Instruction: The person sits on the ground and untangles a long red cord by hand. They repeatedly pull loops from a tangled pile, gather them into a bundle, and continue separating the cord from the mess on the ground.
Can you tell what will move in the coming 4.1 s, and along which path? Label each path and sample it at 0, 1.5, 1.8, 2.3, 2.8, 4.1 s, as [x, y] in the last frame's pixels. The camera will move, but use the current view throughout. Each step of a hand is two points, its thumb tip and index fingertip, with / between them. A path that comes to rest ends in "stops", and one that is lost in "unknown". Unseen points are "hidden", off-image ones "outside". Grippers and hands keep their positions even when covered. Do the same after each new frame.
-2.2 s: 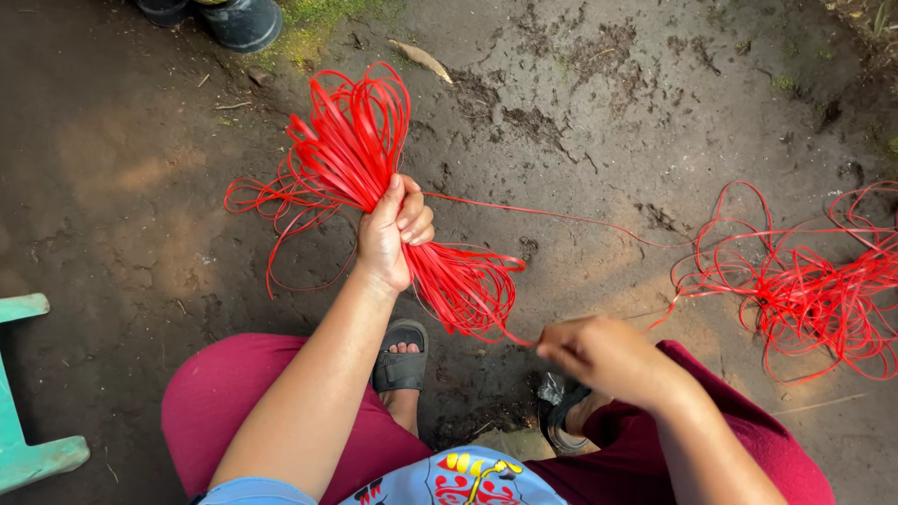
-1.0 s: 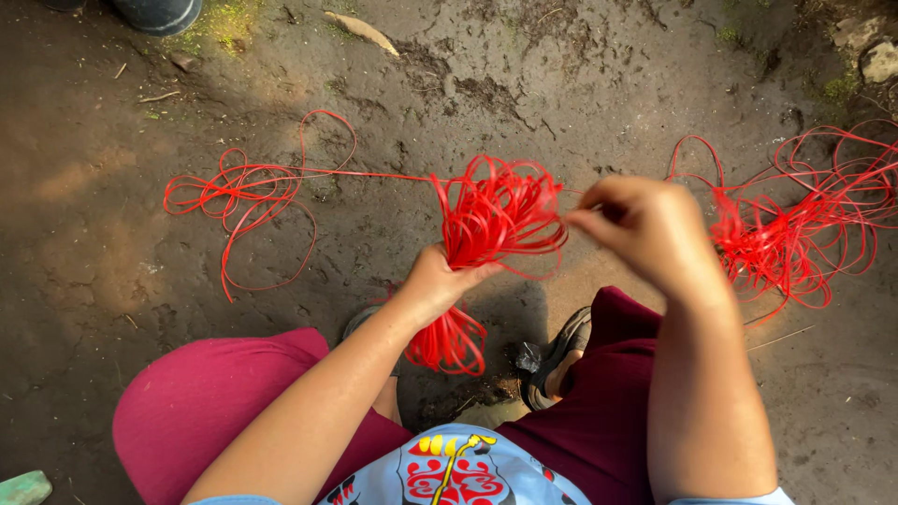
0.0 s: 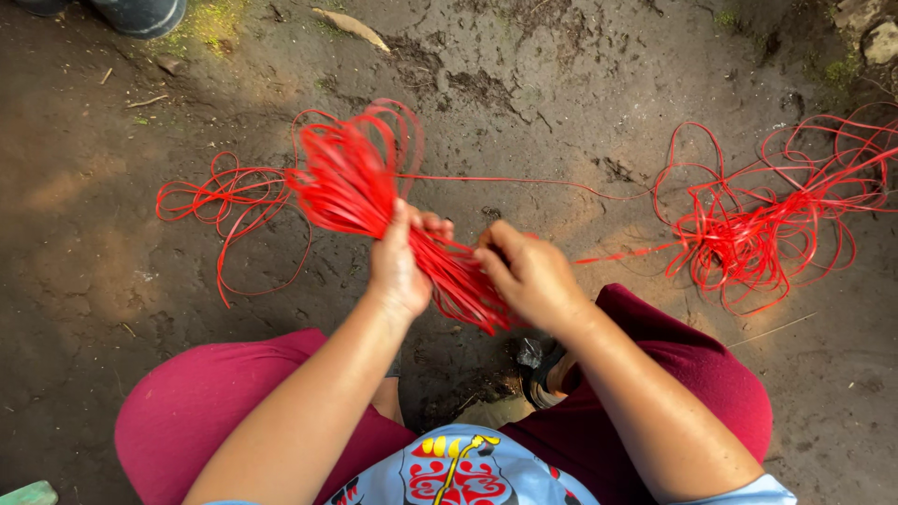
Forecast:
looped bundle of red cord: [398, 231] [462, 258] [298, 191] [397, 240] [469, 262] [315, 199]
left hand: [395, 202]/[413, 227] [479, 265]/[482, 257] [310, 168]/[312, 198] [412, 206]/[416, 233] [509, 293]/[492, 260] [306, 152]/[324, 173]
right hand: [479, 256]/[489, 252] [536, 247]/[544, 229] [787, 142]/[803, 142] [562, 241]/[553, 249] [481, 295]/[484, 294] [544, 286]/[546, 292]

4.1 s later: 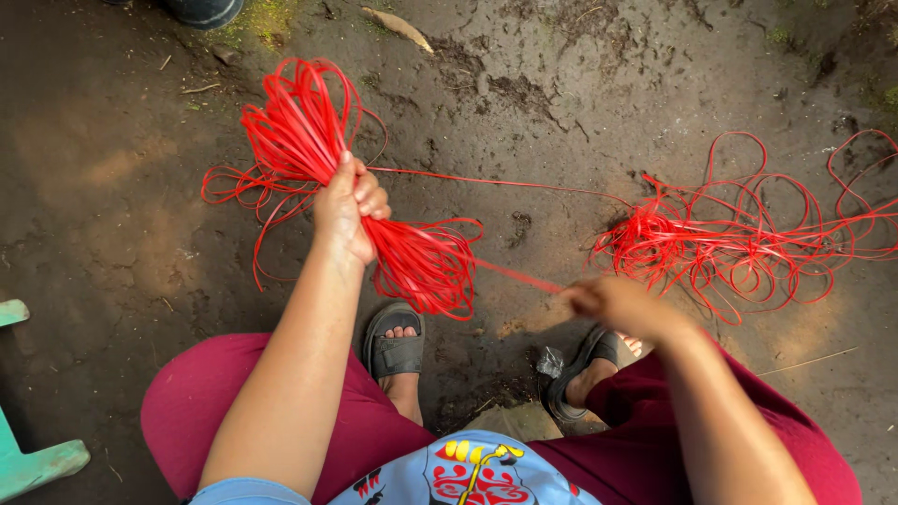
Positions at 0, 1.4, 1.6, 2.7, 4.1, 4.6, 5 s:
looped bundle of red cord: [348, 196] [456, 248] [416, 223] [398, 244] [457, 250] [367, 202] [354, 231]
tangled pile of red cord: [681, 241] [681, 241] [681, 241] [674, 244] [553, 235] [615, 220] hidden
left hand: [343, 151]/[359, 172] [475, 239]/[469, 262] [433, 207]/[442, 224] [401, 206]/[410, 243] [489, 252]/[482, 249] [401, 183]/[408, 196] [389, 255]/[379, 230]
right hand: [568, 297]/[569, 303] [614, 213]/[640, 208] [692, 178]/[705, 193] [577, 261]/[571, 227] [591, 242]/[580, 215] [686, 205]/[676, 202] unknown

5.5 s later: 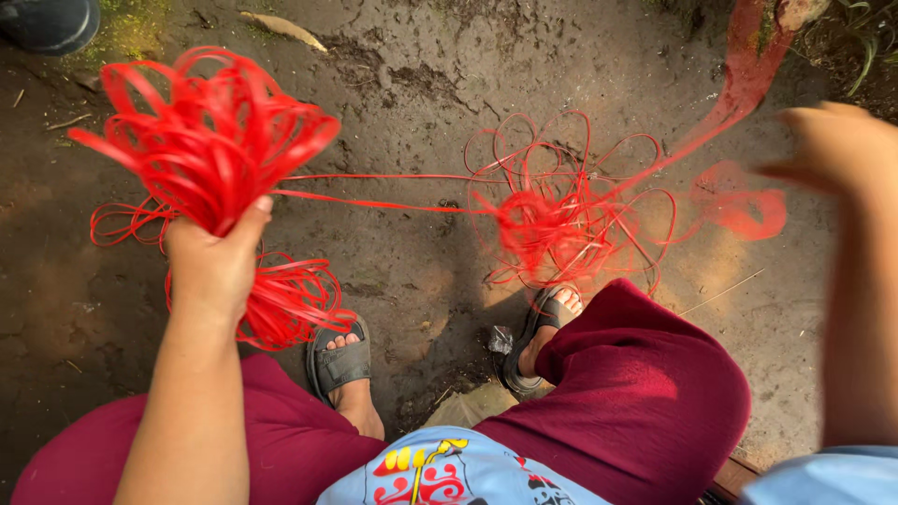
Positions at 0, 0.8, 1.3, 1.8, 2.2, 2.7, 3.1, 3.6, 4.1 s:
looped bundle of red cord: [227, 210] [240, 214] [104, 223] [232, 219] [395, 234] [318, 228] [328, 236] [338, 231] [291, 222]
tangled pile of red cord: hidden [531, 215] [505, 215] [456, 184] [449, 202] [496, 213] [452, 222] [433, 215] [409, 194]
left hand: [267, 206]/[255, 191] [291, 206]/[285, 208] [75, 187]/[111, 209] [247, 184]/[267, 187] [426, 227]/[422, 222] [342, 200]/[347, 220] [367, 214]/[358, 201] [364, 221]/[366, 229] [307, 201]/[320, 212]

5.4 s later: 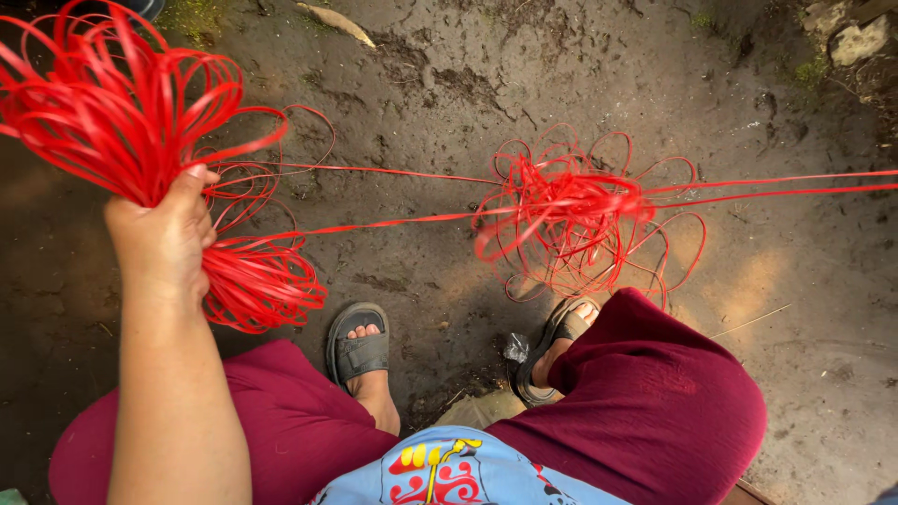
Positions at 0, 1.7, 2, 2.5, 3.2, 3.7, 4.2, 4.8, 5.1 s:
looped bundle of red cord: [161, 189] [92, 217] [110, 229] [99, 251] [63, 244] [210, 234] [171, 257] [372, 248] [402, 265]
tangled pile of red cord: [568, 210] [558, 187] [539, 203] [525, 215] stops
left hand: [199, 166]/[205, 178] [131, 197]/[114, 190] [143, 194]/[150, 199] [50, 183]/[97, 206] [57, 177]/[79, 201] [228, 197]/[248, 217] [195, 214]/[222, 240] [391, 253]/[409, 245] [416, 259]/[423, 268]
right hand: [809, 173]/[813, 156] [840, 22]/[834, 41] [734, 76]/[758, 60] [410, 291]/[383, 232] [576, 196]/[576, 188] [580, 230]/[578, 187] [459, 292]/[452, 291] [399, 316]/[391, 292] [410, 300]/[425, 281]

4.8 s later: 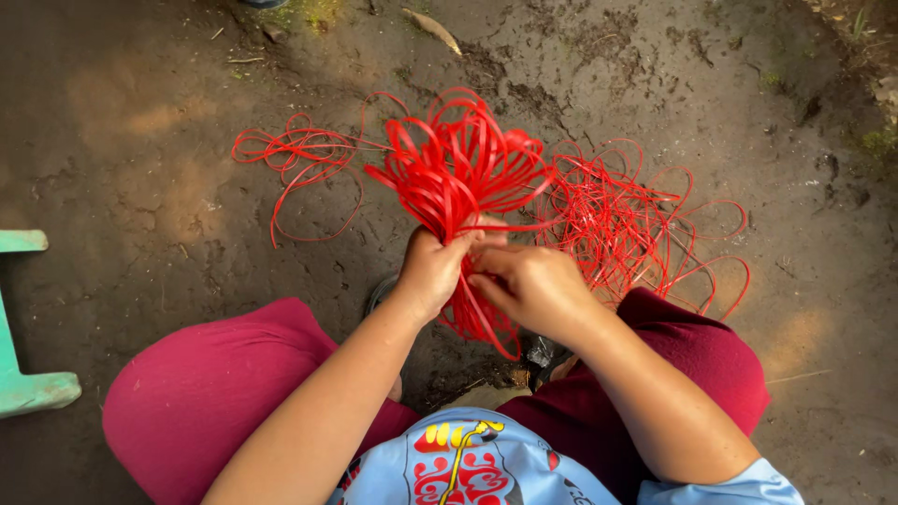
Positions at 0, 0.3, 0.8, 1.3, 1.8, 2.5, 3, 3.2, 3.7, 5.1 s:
looped bundle of red cord: [456, 224] [471, 249] [440, 251] [469, 258] [474, 270] [336, 191] [429, 218] [462, 247] [456, 259] [464, 246]
left hand: [472, 231]/[489, 228] [485, 247]/[489, 256] [465, 228]/[459, 257] [484, 253]/[492, 265] [491, 251]/[493, 279] [326, 144]/[348, 185] [450, 209]/[454, 231] [480, 237]/[481, 248] [486, 261]/[475, 262] [476, 254]/[477, 256]
right hand: [477, 282]/[473, 261] [483, 275]/[497, 262] [599, 192]/[596, 202] [492, 258]/[484, 277] [504, 233]/[511, 246] [525, 266]/[529, 276] [492, 279]/[505, 278] [468, 282]/[472, 268] [550, 208]/[563, 205] [489, 246]/[482, 241]

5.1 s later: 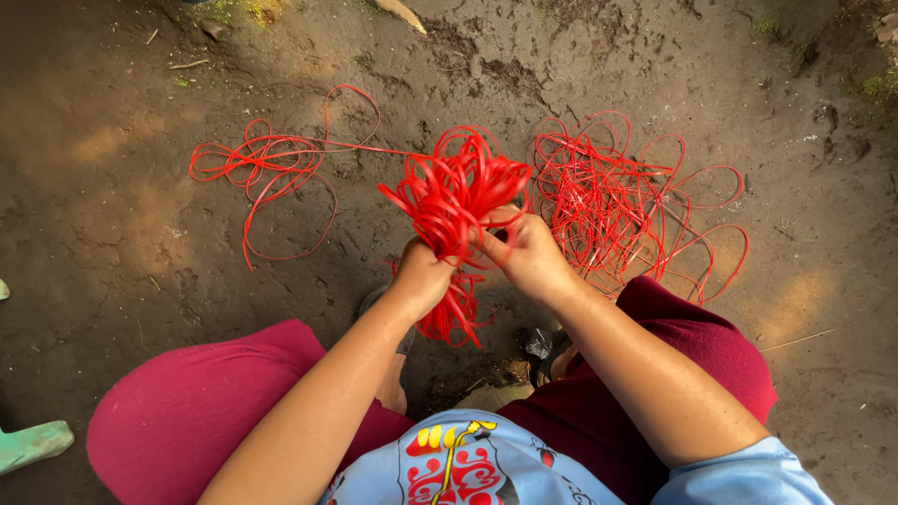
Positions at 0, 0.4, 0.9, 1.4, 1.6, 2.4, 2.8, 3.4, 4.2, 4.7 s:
looped bundle of red cord: [449, 238] [378, 218] [310, 199] [448, 247] [438, 248] [432, 252] [370, 218] [342, 206] [442, 252] [412, 243]
left hand: [462, 246]/[463, 247] [381, 192]/[395, 222] [327, 166]/[337, 201] [460, 245]/[468, 253] [463, 237]/[462, 253] [449, 232]/[449, 234] [366, 190]/[382, 214] [359, 177]/[371, 189] [469, 247]/[463, 254] [422, 212]/[429, 238]
right hand: [472, 239]/[465, 233] [492, 244]/[472, 227] [536, 215]/[538, 222] [461, 279]/[468, 260] [499, 242]/[507, 229] [451, 264]/[457, 262] [469, 278]/[483, 296] [599, 183]/[598, 183] [508, 216]/[518, 199] [552, 183]/[555, 186]

